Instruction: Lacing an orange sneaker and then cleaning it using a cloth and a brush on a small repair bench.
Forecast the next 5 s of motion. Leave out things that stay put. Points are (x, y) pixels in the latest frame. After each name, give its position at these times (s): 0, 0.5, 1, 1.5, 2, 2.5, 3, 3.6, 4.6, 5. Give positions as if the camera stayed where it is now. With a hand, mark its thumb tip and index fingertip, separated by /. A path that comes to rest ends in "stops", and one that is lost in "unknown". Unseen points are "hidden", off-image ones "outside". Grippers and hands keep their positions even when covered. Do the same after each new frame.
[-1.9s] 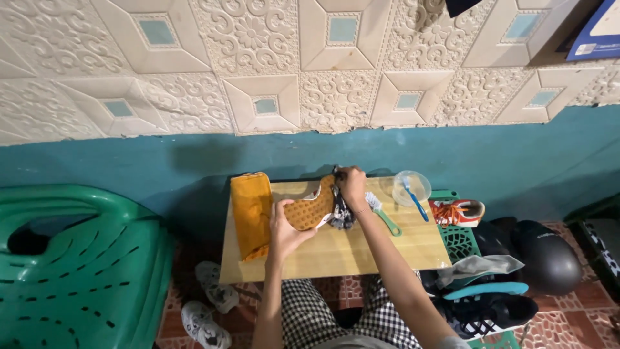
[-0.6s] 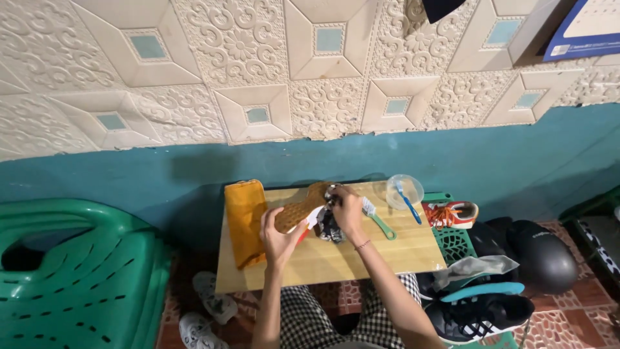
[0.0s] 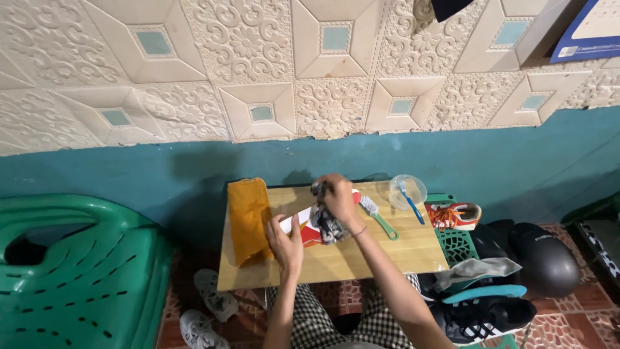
orange-red sneaker with white sole: (316, 221) (321, 220) (331, 210) stops
black-and-white patterned cloth: (326, 217) (319, 196) (311, 205) (312, 202) (302, 210) (295, 214) (298, 213) (305, 206) stops
left hand: (297, 216)/(284, 216) (318, 221)/(295, 213) (319, 229)/(291, 217) (316, 233)/(292, 217) (308, 229)/(292, 217) (301, 226)/(291, 217) (305, 226)/(292, 218) (308, 228)/(293, 219) (310, 227)/(292, 220) (314, 227)/(293, 220)
right hand: (326, 187)/(316, 182) (318, 193)/(319, 183) (304, 214)/(301, 210) (309, 213)/(302, 205) (307, 218)/(300, 215) (298, 229)/(289, 220) (305, 224)/(295, 215) (310, 216)/(301, 208) stops

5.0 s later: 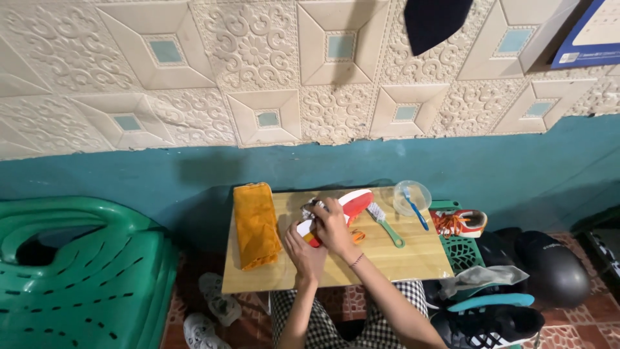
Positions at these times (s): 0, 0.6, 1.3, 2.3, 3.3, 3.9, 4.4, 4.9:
black-and-white patterned cloth: (311, 208) (304, 220) (312, 210) (305, 217) (303, 217) (304, 217) (303, 217) (314, 209)

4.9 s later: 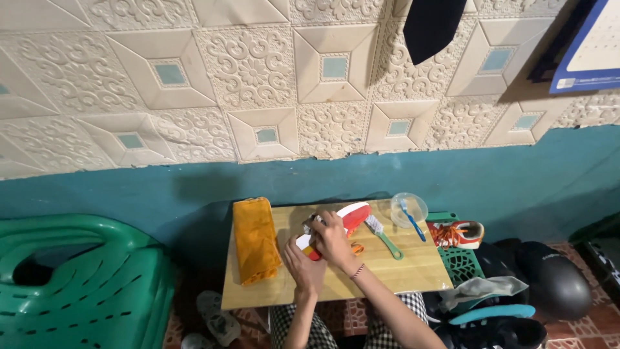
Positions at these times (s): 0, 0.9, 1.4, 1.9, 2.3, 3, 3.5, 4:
black-and-white patterned cloth: (313, 223) (309, 229) (305, 234) (302, 234) (300, 235) (303, 233) (315, 223) (336, 210)
left hand: (322, 248)/(296, 236) (314, 245)/(298, 237) (313, 244)/(297, 237) (313, 244)/(296, 237) (312, 244)/(297, 236) (310, 243)/(296, 237) (321, 249)/(297, 238) (326, 242)/(297, 237)
right hand: (318, 228)/(306, 222) (321, 238)/(308, 229) (319, 242)/(304, 233) (312, 244)/(301, 235) (309, 243)/(298, 237) (312, 237)/(302, 231) (320, 228)/(309, 220) (328, 217)/(330, 208)

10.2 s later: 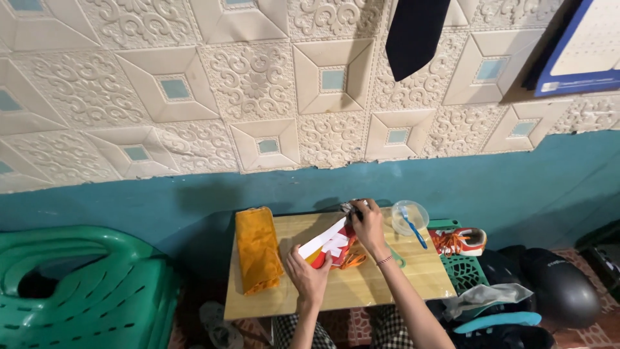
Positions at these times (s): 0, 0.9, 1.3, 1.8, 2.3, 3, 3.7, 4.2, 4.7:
black-and-white patterned cloth: (351, 209) (339, 219) (356, 205) (342, 217) (348, 214) (349, 212) (347, 216) (353, 205) (352, 208)
right hand: (355, 213)/(350, 201) (339, 224)/(336, 211) (361, 207)/(355, 197) (346, 223)/(339, 209) (354, 222)/(347, 208) (357, 217)/(349, 206) (354, 222)/(347, 209) (362, 207)/(353, 198) (361, 211)/(352, 201)

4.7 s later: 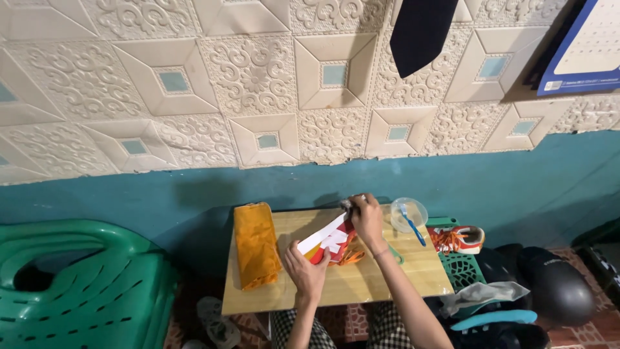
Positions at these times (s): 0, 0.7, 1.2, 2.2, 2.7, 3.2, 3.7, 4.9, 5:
black-and-white patterned cloth: (349, 205) (351, 201) (342, 213) (347, 204) (352, 203) (346, 207) (338, 215) (348, 206) (345, 212)
right hand: (358, 208)/(349, 198) (360, 204)/(352, 194) (349, 217)/(341, 205) (356, 206)/(348, 197) (361, 206)/(352, 196) (355, 209)/(346, 200) (344, 220)/(335, 211) (358, 208)/(348, 199) (352, 216)/(343, 206)

